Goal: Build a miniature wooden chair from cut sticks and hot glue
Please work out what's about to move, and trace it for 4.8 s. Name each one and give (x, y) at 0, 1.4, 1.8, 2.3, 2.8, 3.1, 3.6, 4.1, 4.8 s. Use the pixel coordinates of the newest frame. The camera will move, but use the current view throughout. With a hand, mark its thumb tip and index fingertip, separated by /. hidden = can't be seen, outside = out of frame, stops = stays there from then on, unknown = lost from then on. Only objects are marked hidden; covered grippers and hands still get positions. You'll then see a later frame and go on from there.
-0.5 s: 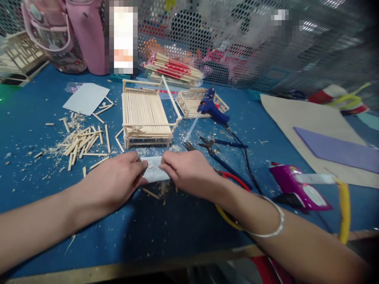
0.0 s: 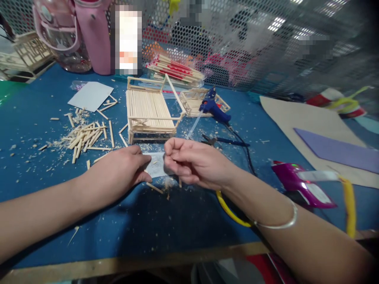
short wooden stick piece: (168, 157) (158, 159) (159, 160) hidden hidden hidden (178, 157) (168, 156) hidden
small worn pale sandpaper piece: (154, 166) (162, 170) (159, 170) (157, 170) (157, 170) (157, 169) (158, 167) (158, 167) (157, 170)
left hand: (154, 173)/(150, 164) (156, 164)/(160, 157) (152, 168)/(162, 138) (150, 168)/(160, 137) (150, 168)/(161, 138) stops
right hand: (168, 155)/(168, 153) (157, 157)/(156, 160) (160, 159)/(160, 163) (160, 165)/(156, 164) (160, 162)/(157, 163) (160, 162)/(157, 164) (170, 147)/(175, 147) (167, 154)/(167, 154) (162, 160)/(165, 164)

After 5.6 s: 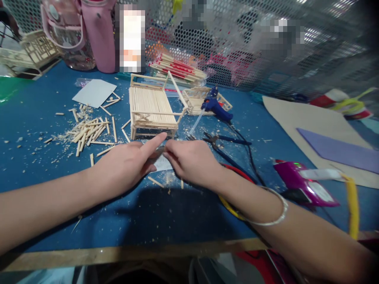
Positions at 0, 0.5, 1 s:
left hand: (152, 163)/(163, 136) (149, 152)/(152, 157) (149, 167)/(152, 168)
right hand: (163, 157)/(165, 159) (173, 144)/(178, 143) (175, 156)/(173, 150)

